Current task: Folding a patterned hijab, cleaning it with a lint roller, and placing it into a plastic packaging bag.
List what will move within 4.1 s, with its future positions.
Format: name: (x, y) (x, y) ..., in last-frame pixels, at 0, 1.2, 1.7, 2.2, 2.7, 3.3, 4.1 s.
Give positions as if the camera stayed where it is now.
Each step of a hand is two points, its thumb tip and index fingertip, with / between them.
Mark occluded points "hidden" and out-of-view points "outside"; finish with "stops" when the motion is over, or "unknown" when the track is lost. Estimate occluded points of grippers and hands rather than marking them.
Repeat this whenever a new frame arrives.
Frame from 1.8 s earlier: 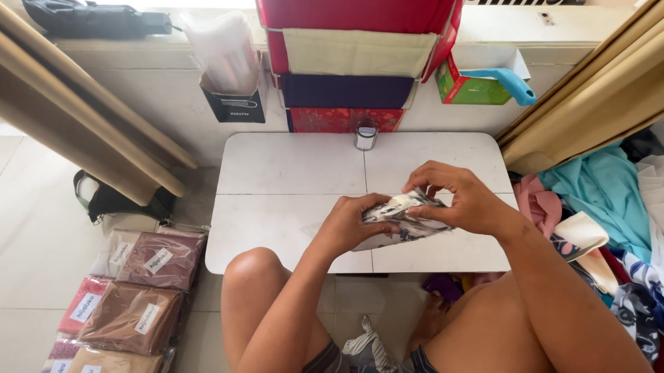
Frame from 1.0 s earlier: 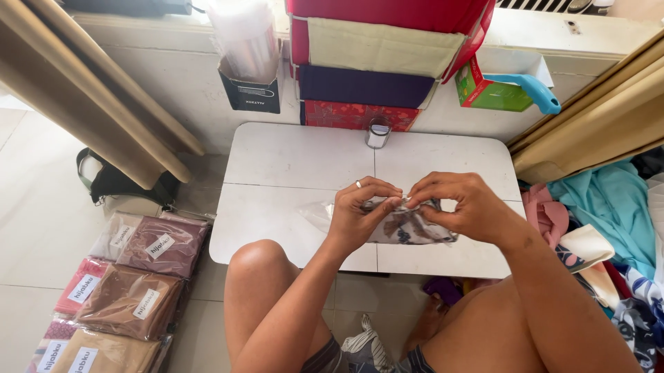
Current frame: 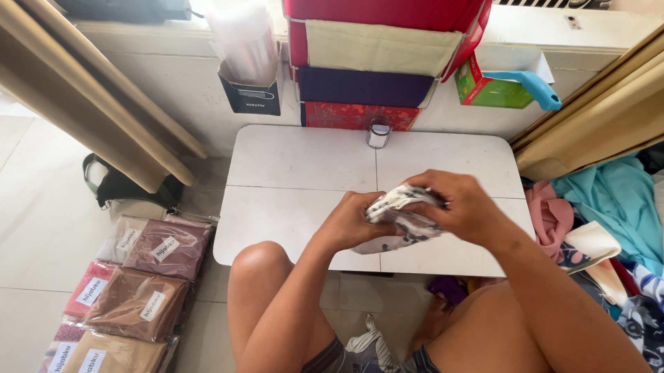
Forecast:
folded cream floral hijab: (403, 217) (396, 203) (412, 215) (427, 209) (413, 219) (390, 215) (379, 210)
clear plastic packaging bag: (395, 226) (393, 213) (411, 221) (429, 216) (411, 224) (388, 219) (376, 213)
left hand: (398, 236)/(396, 214) (390, 201)/(373, 168) (389, 214)/(389, 205) (399, 198)/(402, 187) (396, 215)/(391, 208) (356, 209)/(357, 196) (364, 193)/(343, 175)
right hand: (406, 207)/(406, 185) (439, 212)/(439, 175) (456, 202)/(451, 196) (442, 194)/(440, 190) (449, 198)/(445, 201) (429, 202)/(421, 204) (419, 206)/(414, 205)

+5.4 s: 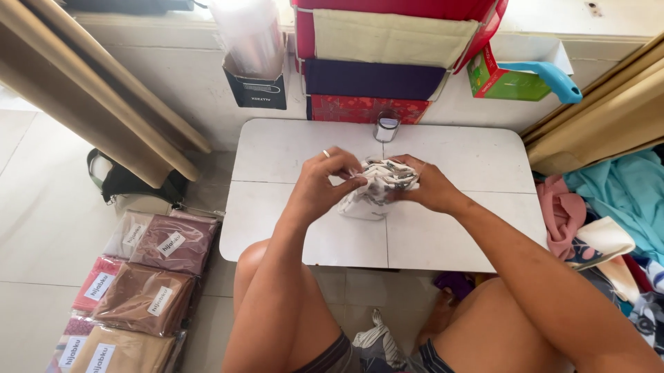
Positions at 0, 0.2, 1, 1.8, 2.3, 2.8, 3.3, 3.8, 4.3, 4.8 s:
folded cream floral hijab: (376, 186) (393, 185) (379, 149) (387, 186) (370, 202) (344, 201) (338, 196) (342, 195) (335, 195) (328, 195)
clear plastic packaging bag: (371, 191) (393, 179) (373, 136) (387, 179) (370, 198) (352, 201) (345, 195) (346, 195) (343, 195) (337, 195)
left hand: (367, 184)/(362, 161) (373, 209)/(335, 124) (368, 193)/(364, 164) (385, 176)/(376, 162) (383, 191)/(375, 170) (346, 161)/(331, 137) (362, 208)/(346, 179) (353, 198)/(338, 173) (355, 204)/(341, 171) (374, 203)/(366, 172)
right hand: (391, 206)/(389, 156) (403, 185)/(402, 157) (396, 195)/(406, 177) (394, 181)/(398, 164) (388, 194)/(385, 169) (400, 216)/(422, 194) (409, 214)/(408, 187) (407, 209)/(404, 185) (405, 124)/(400, 120) (390, 120)/(386, 117)

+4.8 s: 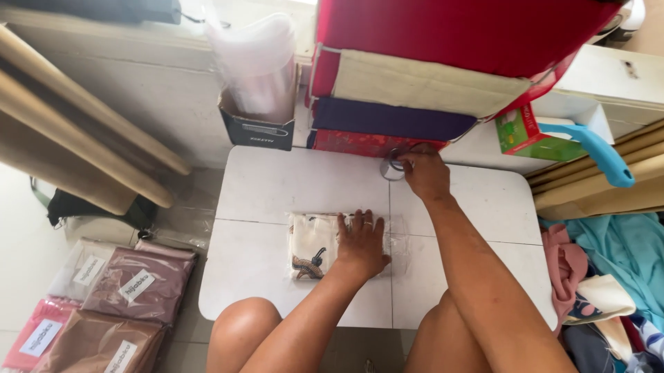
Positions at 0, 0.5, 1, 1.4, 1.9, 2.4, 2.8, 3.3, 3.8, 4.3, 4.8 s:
white hijabku label card: hidden (395, 166) (410, 208) (454, 233) (407, 235) (390, 236) (393, 239) (391, 238) (391, 236) (384, 235) (382, 239)
left hand: (387, 260)/(378, 220) (390, 232)/(378, 205) (408, 210)/(406, 206) (390, 213)/(388, 201) (350, 238)/(359, 229) (358, 239)/(363, 233) (368, 239)/(368, 228) (369, 239)/(369, 229) (374, 237)/(368, 221) (360, 227)/(364, 221) (346, 232)/(345, 216)
right hand: (407, 163)/(402, 158) (405, 168)/(401, 161) (416, 226)/(420, 194) (460, 236)/(456, 228) (417, 225)/(410, 224) (391, 242)/(390, 230) (387, 245)/(386, 233) (387, 244)/(386, 231) (385, 245)/(385, 231) (385, 242)/(382, 231) (380, 247)/(382, 235)

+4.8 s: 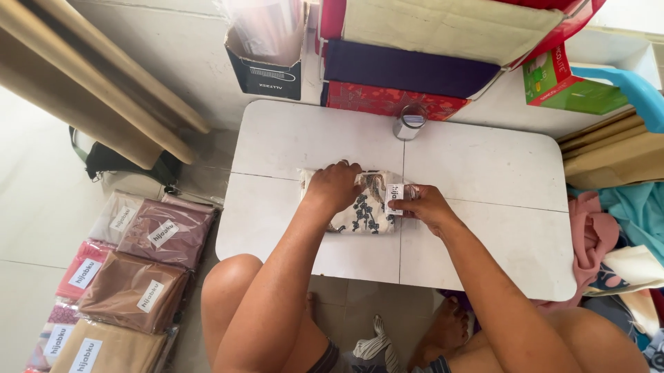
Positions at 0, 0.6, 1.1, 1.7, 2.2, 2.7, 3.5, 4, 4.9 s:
folded cream floral hijab: (349, 201) (350, 198) (346, 199) (350, 201) (353, 204) (374, 242) (437, 220) (434, 224) (430, 221)
clear plastic packaging bag: (354, 201) (354, 198) (349, 199) (353, 201) (359, 204) (376, 235) (435, 220) (433, 221) (430, 216)
white hijabku label card: (394, 199) (386, 200) (375, 199) (360, 201) (361, 201) (380, 228) (427, 220) (423, 222) (418, 220)
left hand: (358, 188)/(357, 172) (350, 198)/(347, 177) (343, 201)/(338, 180) (343, 202)/(339, 182) (325, 212)/(336, 170) (371, 202)/(352, 187) (408, 201)/(410, 185) (405, 198)/(404, 181) (402, 197)/(406, 185)
right hand: (392, 206)/(394, 196) (387, 204)/(394, 196) (374, 202)/(383, 195) (373, 202)/(377, 196) (400, 220)/(398, 202) (423, 203)/(441, 203) (454, 217)/(462, 187) (464, 206)/(466, 191) (459, 206)/(461, 191)

